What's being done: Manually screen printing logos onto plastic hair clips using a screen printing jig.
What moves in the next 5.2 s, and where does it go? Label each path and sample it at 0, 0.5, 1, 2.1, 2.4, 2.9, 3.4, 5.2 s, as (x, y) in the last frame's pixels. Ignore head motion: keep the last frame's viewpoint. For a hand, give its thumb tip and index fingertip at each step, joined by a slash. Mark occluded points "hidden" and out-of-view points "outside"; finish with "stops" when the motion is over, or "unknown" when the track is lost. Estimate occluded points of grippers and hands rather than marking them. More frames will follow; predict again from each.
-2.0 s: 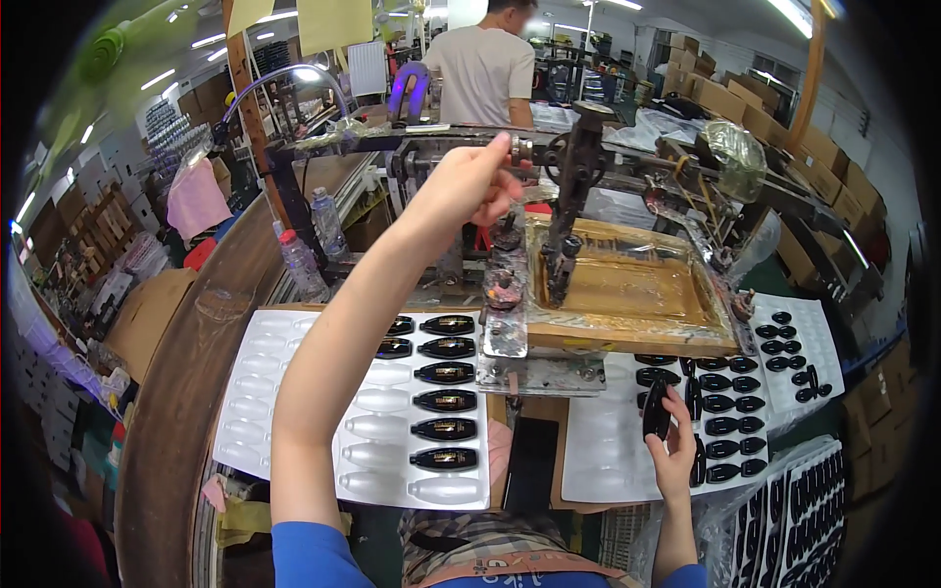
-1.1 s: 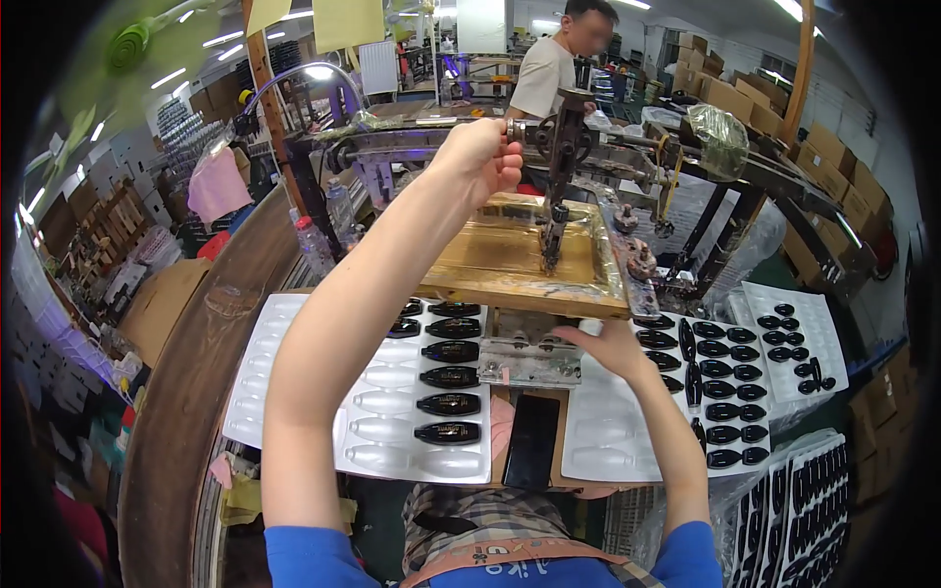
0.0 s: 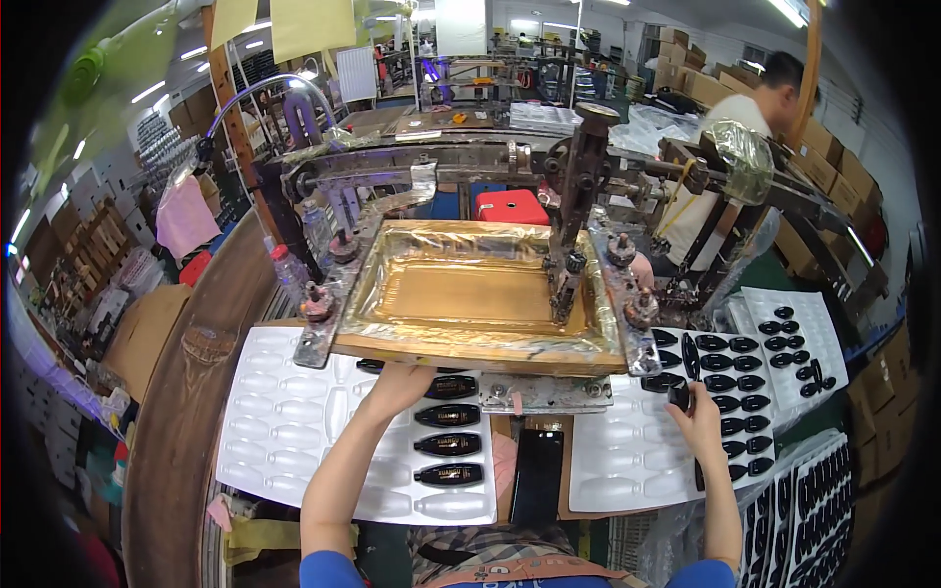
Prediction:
black plastic hair clip: (679, 397) hidden hidden (409, 345) (360, 399) (371, 416) stops
left hand: (437, 350)/(443, 336) (423, 297)/(430, 287) (348, 376)/(349, 374) (387, 330)/(393, 327) (338, 394)/(343, 397) (348, 396)/(338, 397) (515, 140)/(519, 168) (420, 435)/(426, 418)
right hand: (671, 413)/(687, 388) (558, 383)/(564, 345) (638, 376)/(641, 360) (544, 380)/(552, 351) (641, 359)/(644, 344) (675, 391)/(683, 365) (670, 421)/(689, 386) (657, 368)/(657, 354)

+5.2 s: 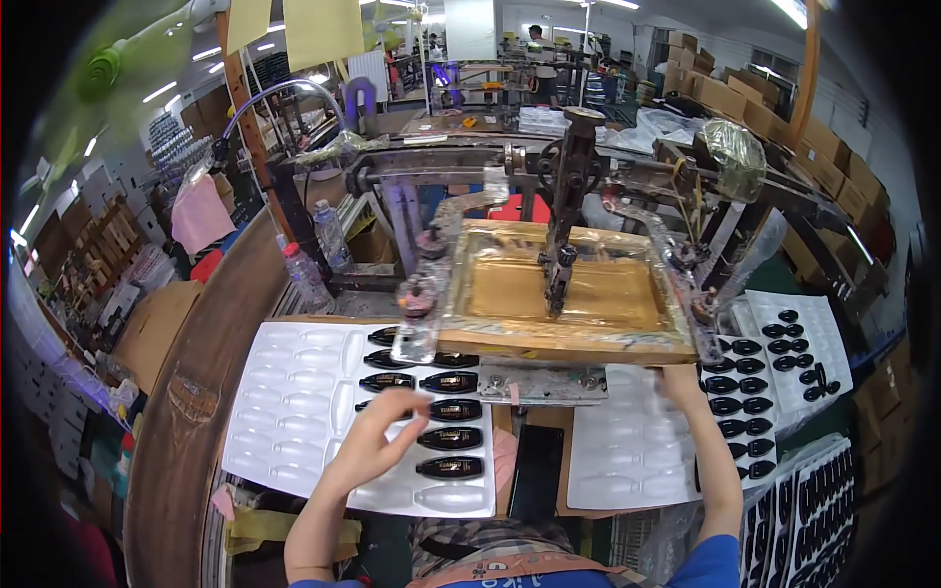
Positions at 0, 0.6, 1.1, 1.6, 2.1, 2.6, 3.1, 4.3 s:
black plastic hair clip: hidden hidden (374, 406) (385, 430) (372, 429) stops
black plastic hair clip: hidden hidden hidden hidden hidden (429, 334) (377, 460) hidden
left hand: (422, 421)/(429, 406) (471, 305)/(477, 296) (341, 395)/(345, 393) (358, 427)/(357, 424) (486, 349)/(481, 332) (396, 318)/(394, 301) (343, 458)/(339, 449) (443, 308)/(442, 294)
right hand: (659, 369)/(659, 355) (612, 377)/(622, 334) (622, 365)/(626, 344) (679, 348)/(679, 337) (641, 381)/(649, 351) (538, 379)/(548, 351) (672, 401)/(677, 380) (572, 379)/(577, 351)

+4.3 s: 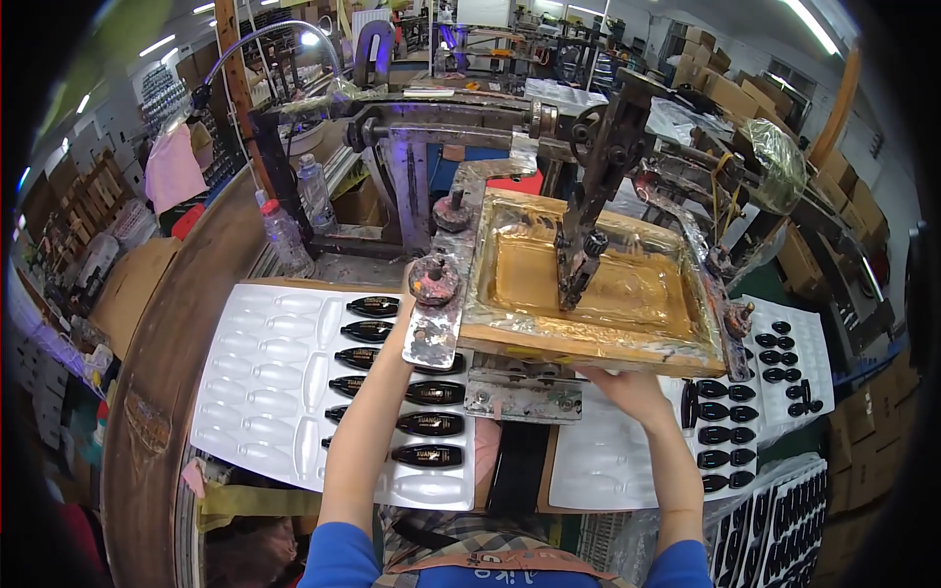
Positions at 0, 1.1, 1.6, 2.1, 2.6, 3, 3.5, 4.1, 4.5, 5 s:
black plastic hair clip: hidden hidden hidden (412, 335) (351, 472) (367, 478) stops
black plastic hair clip: hidden (699, 398) (674, 387) hidden hidden hidden hidden hidden (328, 307) (333, 310)
left hand: (445, 280)/(445, 264) (378, 480)/(378, 472) (472, 312)/(479, 302) (386, 318)/(390, 315) (318, 461)/(322, 465) (324, 454)/(319, 449) (492, 316)/(491, 287) (439, 257)/(446, 246) (297, 309)/(301, 316) (317, 317)/(313, 324)
right hand: (580, 374)/(587, 342) (693, 409)/(713, 391) (684, 385)/(682, 366) (543, 375)/(558, 341) (669, 352)/(677, 337) (688, 364)/(704, 347) (673, 368)/(678, 347) (584, 365)/(594, 340) (564, 383)/(576, 349) (696, 445)/(715, 415)

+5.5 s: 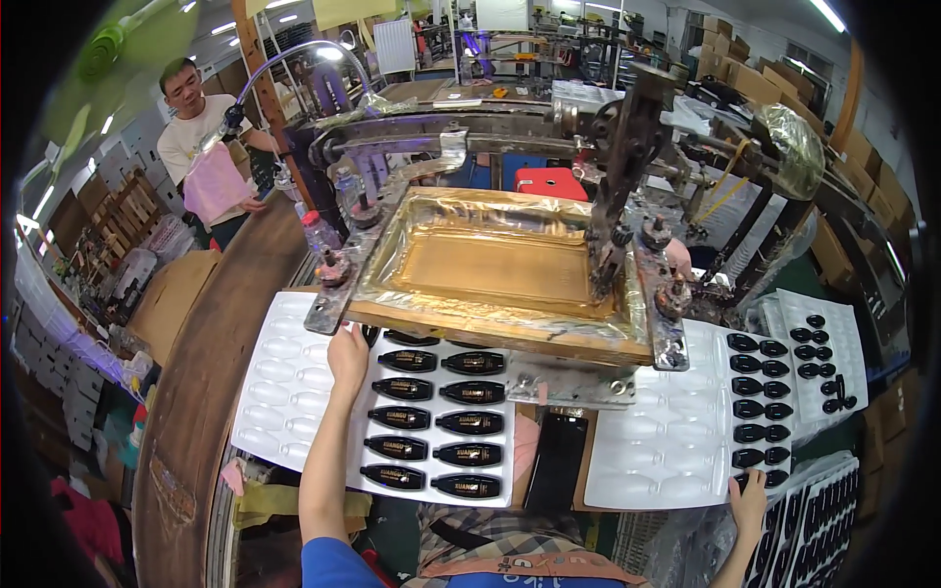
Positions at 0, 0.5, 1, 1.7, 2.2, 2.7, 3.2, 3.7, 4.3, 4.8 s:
black plastic hair clip: hidden hidden (359, 342) (359, 380) stops
black plastic hair clip: (744, 481) (693, 380) hidden hidden hidden hidden (339, 427) (352, 445) stops
black plastic hair clip: hidden hidden (742, 456) (748, 434) (752, 440) hidden hidden hidden hidden hidden
black plastic hair clip: hidden hidden hidden hidden hidden hidden hidden (746, 412) (749, 393) hidden
left hand: (359, 326)/(352, 327) (474, 295)/(475, 282) (331, 353)/(330, 348) (356, 410)/(348, 400) (489, 344)/(488, 330) (471, 283)/(475, 275) (317, 451)/(314, 448) (350, 479)/(342, 480) (493, 334)/(494, 320) (465, 264)/(473, 253)
right hand: (734, 485)/(751, 474) (685, 401)/(700, 368) (578, 382)/(592, 344) (731, 452)/(753, 436) (746, 448)/(754, 438) (614, 374)/(626, 343) (640, 382)/(657, 346) (734, 417)/(751, 400) (742, 412)/(750, 397) (584, 371)/(595, 340)

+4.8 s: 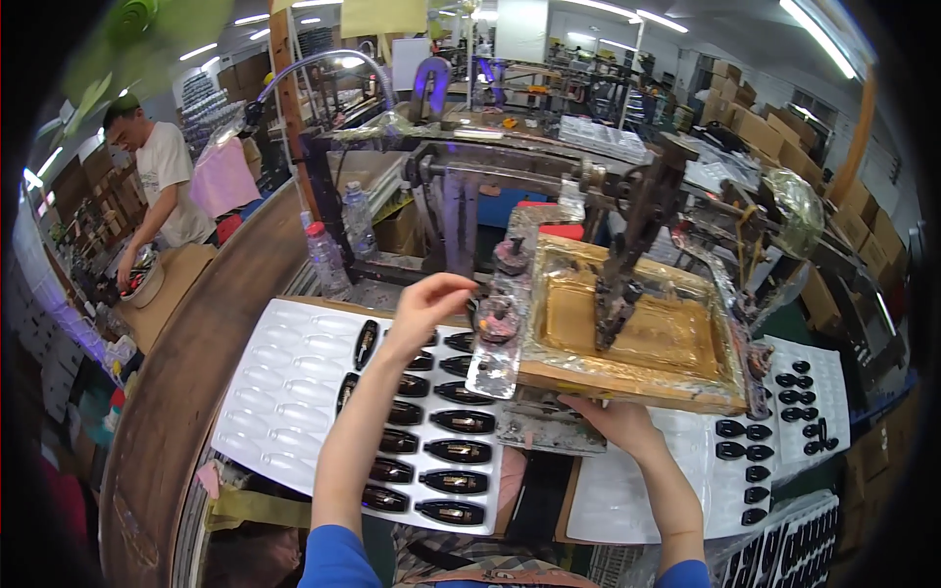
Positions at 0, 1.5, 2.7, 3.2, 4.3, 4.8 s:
black plastic hair clip: hidden hidden (737, 450) (663, 424) hidden hidden
black plastic hair clip: hidden hidden (731, 427) (731, 427) hidden (726, 406)
left hand: (462, 294)/(470, 283) (305, 332)/(305, 315) (354, 306)/(348, 293) (504, 302)/(506, 289) (304, 331)/(300, 350) (401, 335)/(400, 318)
right hand: (572, 407)/(585, 377) (700, 464)/(719, 448) (736, 446)/(742, 442) (651, 432)/(674, 389) (715, 415)/(729, 406) (732, 419)/(737, 410)

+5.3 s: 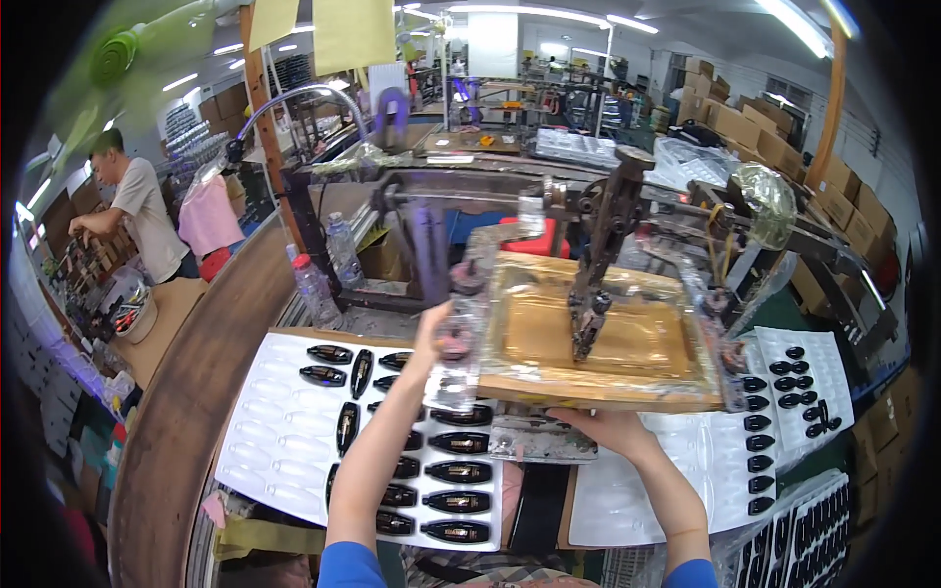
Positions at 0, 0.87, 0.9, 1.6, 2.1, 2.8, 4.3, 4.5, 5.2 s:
black plastic hair clip: hidden hidden hidden hidden (339, 396) (303, 428) (311, 425) stops
black plastic hair clip: hidden (724, 385) (726, 386) hidden hidden hidden (304, 439) (306, 444) hidden
left hand: (465, 323)/(467, 305) (299, 383)/(299, 388) (301, 378)/(298, 380) (491, 330)/(497, 317) (316, 371)/(320, 381) (296, 395)/(289, 399) (274, 426)/(267, 422) (277, 433)/(278, 432) (453, 383)/(451, 372)
right hand: (569, 417)/(576, 386) (720, 398)/(735, 393) (723, 398)/(736, 393) (593, 422)/(603, 393) (647, 408)/(649, 391) (708, 375)/(724, 361) (670, 428)/(687, 400) (717, 445)/(738, 414) (754, 504)/(769, 496)

